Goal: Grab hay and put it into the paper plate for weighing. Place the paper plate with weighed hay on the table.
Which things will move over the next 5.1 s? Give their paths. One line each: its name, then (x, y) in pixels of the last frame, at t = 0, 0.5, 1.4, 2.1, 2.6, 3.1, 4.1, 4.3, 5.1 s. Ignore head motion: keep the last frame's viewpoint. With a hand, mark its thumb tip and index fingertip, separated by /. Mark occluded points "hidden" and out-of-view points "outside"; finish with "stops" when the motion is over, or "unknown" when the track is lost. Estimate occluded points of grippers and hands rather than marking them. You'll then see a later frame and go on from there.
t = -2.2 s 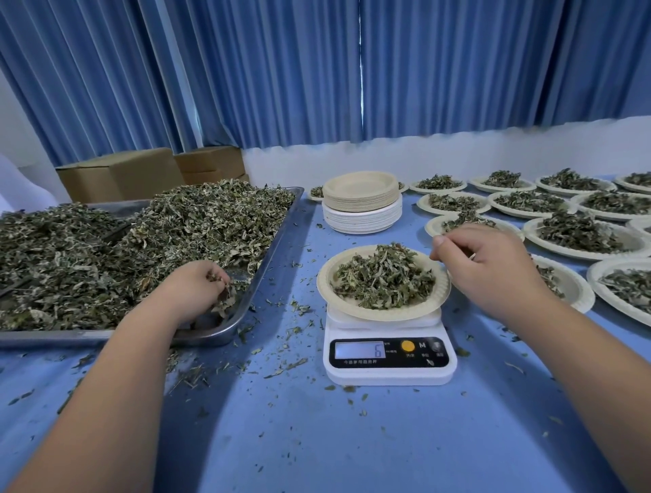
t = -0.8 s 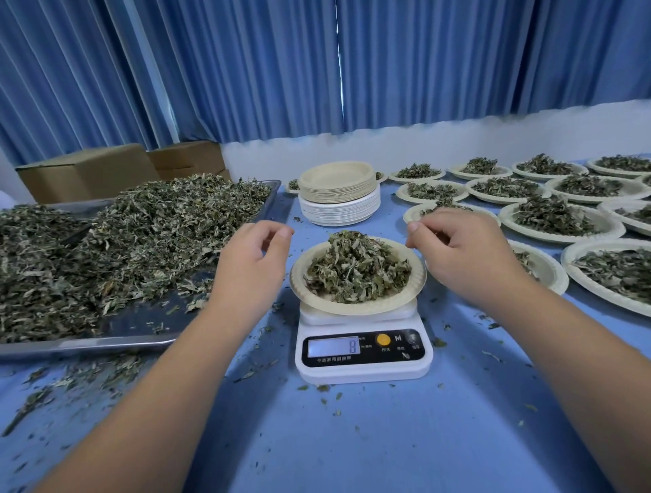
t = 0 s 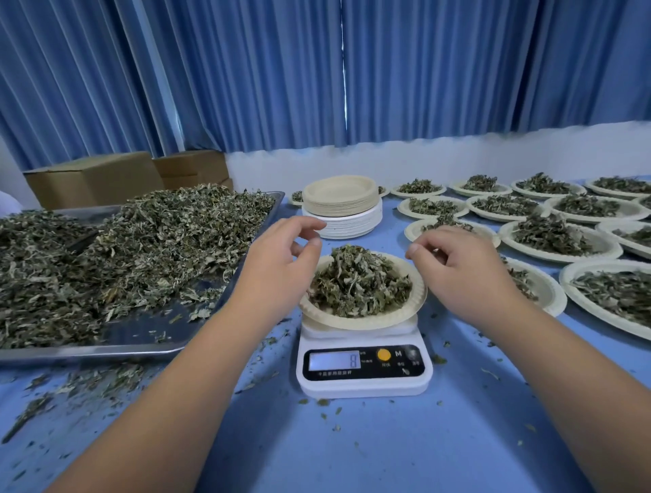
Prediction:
beige paper plate: (361, 289) (361, 289) (361, 289) (361, 289) (361, 289) (361, 289) (372, 270) (389, 262) outside
handful of hay: (353, 258) (362, 260) (336, 239) (204, 268) hidden hidden hidden hidden hidden
left hand: (315, 237)/(328, 223) (391, 261)/(381, 242) (327, 231)/(342, 224) (200, 256)/(214, 253) (201, 275)/(208, 260) (215, 263)/(227, 261) (310, 267)/(336, 280) (320, 257)/(340, 244) outside
right hand: (411, 244)/(409, 261) (416, 241)/(414, 259) (416, 243)/(417, 264) (416, 249)/(413, 264) (418, 248)/(411, 262) (418, 247)/(418, 263) (440, 239)/(440, 264) (460, 234)/(442, 249) outside

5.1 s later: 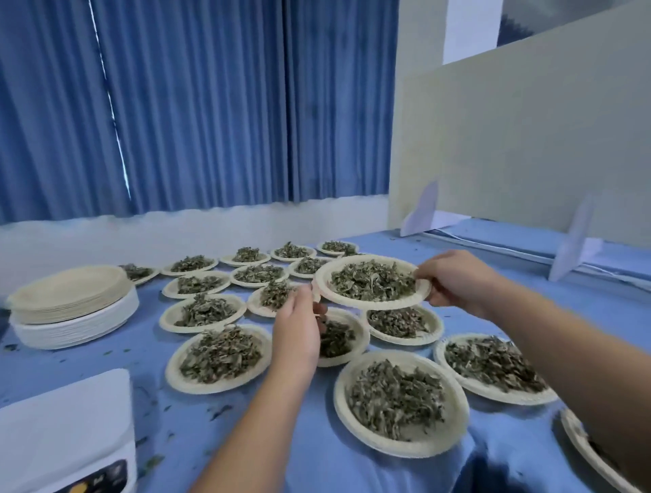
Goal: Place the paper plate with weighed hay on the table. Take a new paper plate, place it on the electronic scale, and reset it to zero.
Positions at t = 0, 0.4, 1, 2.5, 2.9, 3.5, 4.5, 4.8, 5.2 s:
beige paper plate: (371, 282) (407, 268) (414, 282) (355, 297) hidden hidden hidden hidden hidden
beige paper plate: (68, 288) (68, 288) (68, 288) (68, 288) (68, 288) (68, 288) (71, 275) (64, 276) (60, 353)
left hand: (304, 284)/(323, 295) (296, 309)/(314, 307) (300, 306)/(317, 305) outside/(6, 373) outside outside outside outside outside
right hand: (416, 277)/(415, 283) (445, 271)/(443, 274) (442, 285)/(441, 290) (148, 311)/(147, 317) (81, 330)/(78, 342) (64, 302)/(67, 304) (88, 278)/(84, 283) (86, 280)/(75, 283) (96, 341)/(92, 350)

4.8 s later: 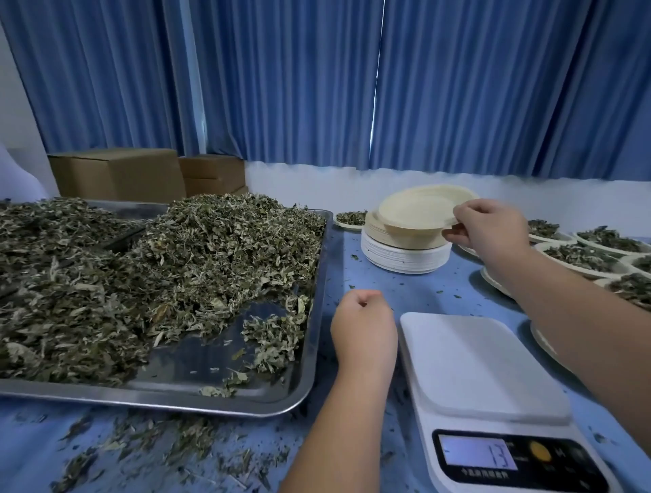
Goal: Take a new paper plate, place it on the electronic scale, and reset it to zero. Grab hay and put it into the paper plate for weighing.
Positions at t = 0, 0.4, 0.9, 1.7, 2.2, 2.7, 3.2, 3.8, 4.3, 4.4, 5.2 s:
beige paper plate: (427, 207) (452, 283) (466, 337) (477, 350) (484, 352) stops
left hand: (374, 295)/(387, 292) (360, 264)/(394, 277) (389, 305)/(381, 281) (386, 292)/(383, 319) (388, 290)/(389, 311) (316, 281)/(295, 329) (269, 252)/(248, 281) (330, 274)/(302, 295) (346, 345)/(306, 333) (346, 359)/(304, 348) (308, 331)/(292, 359)
right hand: (461, 216)/(451, 217) (512, 286)/(507, 294) (531, 334)/(523, 311) (550, 303)/(554, 337) (550, 308)/(549, 334) (555, 305)/(548, 324) (548, 308)/(543, 328) (543, 307)/(540, 326) (554, 306)/(550, 331) (558, 305)/(553, 332) (560, 301)/(552, 328)

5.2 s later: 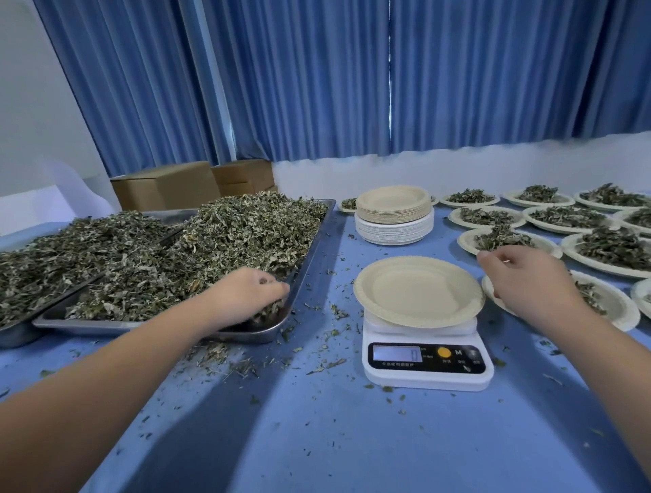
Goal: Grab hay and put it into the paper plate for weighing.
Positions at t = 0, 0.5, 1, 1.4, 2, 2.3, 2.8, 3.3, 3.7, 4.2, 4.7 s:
handful of hay: (267, 310) (413, 239) (413, 295) (413, 295) (413, 295) (413, 295) (413, 295) (413, 295) (413, 295) hidden hidden
handful of hay: hidden hidden hidden hidden hidden (270, 301) (267, 306) (288, 252) (392, 230) (415, 279) (415, 279)
left hand: (288, 286)/(279, 306) (430, 206)/(418, 233) (380, 235)/(372, 241) (264, 278)/(242, 260) (285, 292)/(285, 276) (279, 315)/(293, 289) (265, 315)/(280, 310) (292, 258)/(304, 248) (400, 232)/(412, 221) (384, 225)/(389, 215) (320, 262)/(314, 257)

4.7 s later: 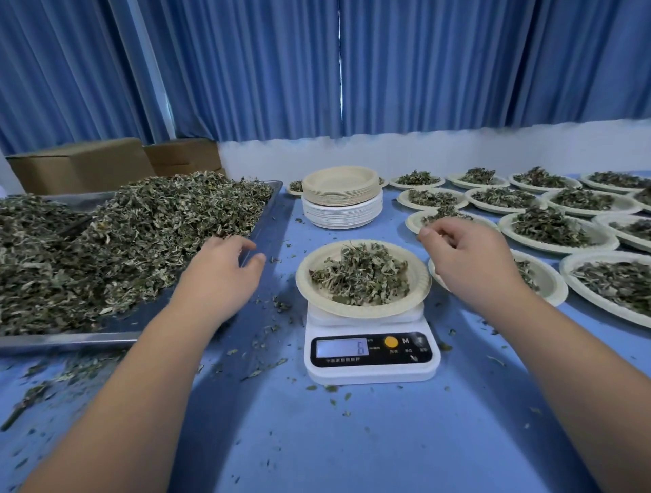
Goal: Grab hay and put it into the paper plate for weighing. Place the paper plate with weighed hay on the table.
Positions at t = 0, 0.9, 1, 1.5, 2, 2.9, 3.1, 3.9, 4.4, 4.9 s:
beige paper plate: (363, 278) (363, 278) (363, 278) (363, 278) (361, 266) outside outside outside outside outside
left hand: (259, 250)/(253, 244) (237, 256)/(220, 274) (245, 267)/(226, 278) (280, 242)/(278, 237) (305, 268)/(310, 276) (649, 235)/(647, 231) outside outside outside (543, 230)/(591, 226)
right hand: (425, 229)/(422, 251) (427, 238)/(421, 253) (427, 237)/(422, 254) (422, 241)/(421, 258) (420, 245)/(430, 274) outside outside outside outside outside

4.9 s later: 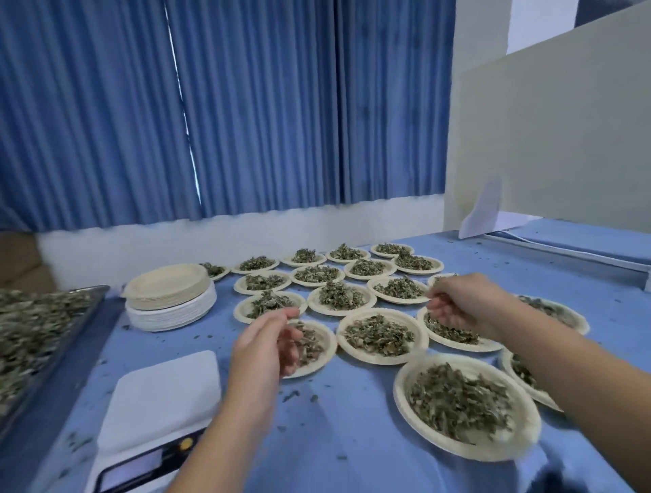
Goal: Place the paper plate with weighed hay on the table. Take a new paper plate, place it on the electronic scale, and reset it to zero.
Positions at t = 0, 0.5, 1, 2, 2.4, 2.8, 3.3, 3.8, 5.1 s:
beige paper plate: (166, 282) (166, 282) (166, 282) (162, 278) (164, 280) (167, 269) (153, 276) (187, 350) (194, 377)
left hand: (281, 319)/(299, 314) (62, 371)/(84, 364) (92, 379)/(107, 377) (90, 375)/(103, 371) (88, 376)/(104, 372) (89, 375)/(102, 371) (89, 376)/(101, 372) (62, 362)/(88, 362) (83, 387)/(91, 371)
right hand: (432, 299)/(429, 303) (215, 320)/(217, 328) (165, 301)/(162, 296) (162, 283)/(169, 293) (160, 285)/(163, 294) (165, 271)/(163, 277) (162, 273)/(149, 278) (204, 336)/(191, 328) (215, 340)/(208, 335)

